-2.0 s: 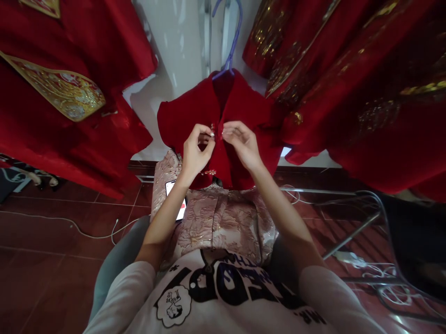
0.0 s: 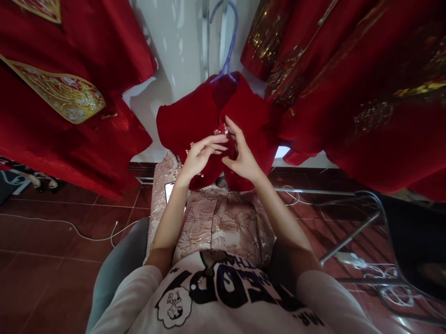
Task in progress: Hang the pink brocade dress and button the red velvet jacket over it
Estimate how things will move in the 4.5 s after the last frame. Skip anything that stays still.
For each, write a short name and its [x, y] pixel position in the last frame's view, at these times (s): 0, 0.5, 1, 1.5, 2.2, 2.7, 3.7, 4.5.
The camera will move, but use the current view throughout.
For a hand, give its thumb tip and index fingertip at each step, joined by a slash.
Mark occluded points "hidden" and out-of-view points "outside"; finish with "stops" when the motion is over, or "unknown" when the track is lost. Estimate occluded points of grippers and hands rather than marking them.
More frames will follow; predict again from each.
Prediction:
left hand: [214, 147]/[227, 139] [185, 152]/[191, 150] [192, 153]/[199, 149] [190, 152]/[196, 149] [194, 155]/[200, 148] [196, 153]/[198, 148] [196, 181]/[204, 175] [196, 172]/[197, 172]
right hand: [220, 157]/[222, 119] [260, 145]/[260, 134] [218, 161]/[217, 153] [200, 158]/[205, 145] [208, 151]/[207, 148] [202, 150]/[201, 149] [218, 165]/[218, 164] [221, 171]/[226, 169]

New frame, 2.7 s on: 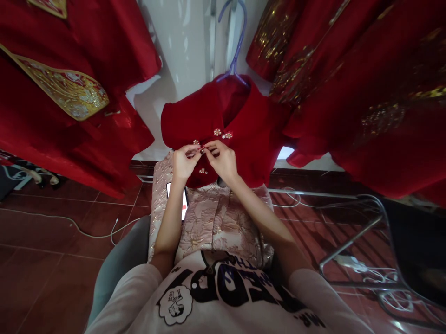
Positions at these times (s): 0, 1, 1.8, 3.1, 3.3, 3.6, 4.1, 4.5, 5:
left hand: [200, 152]/[201, 147] [199, 181]/[206, 174] [198, 171]/[200, 171] [199, 172]/[200, 170] [200, 175]/[202, 173] [202, 175]/[202, 174] [201, 173]/[199, 174] [200, 176]/[204, 168] [210, 174]/[208, 171]
right hand: [206, 149]/[205, 148] [222, 165]/[221, 164] [224, 171]/[229, 169] [222, 179]/[221, 173] [214, 176]/[216, 172] [207, 171]/[209, 171] [208, 172]/[207, 172] [217, 160]/[219, 159] [220, 156]/[224, 156]

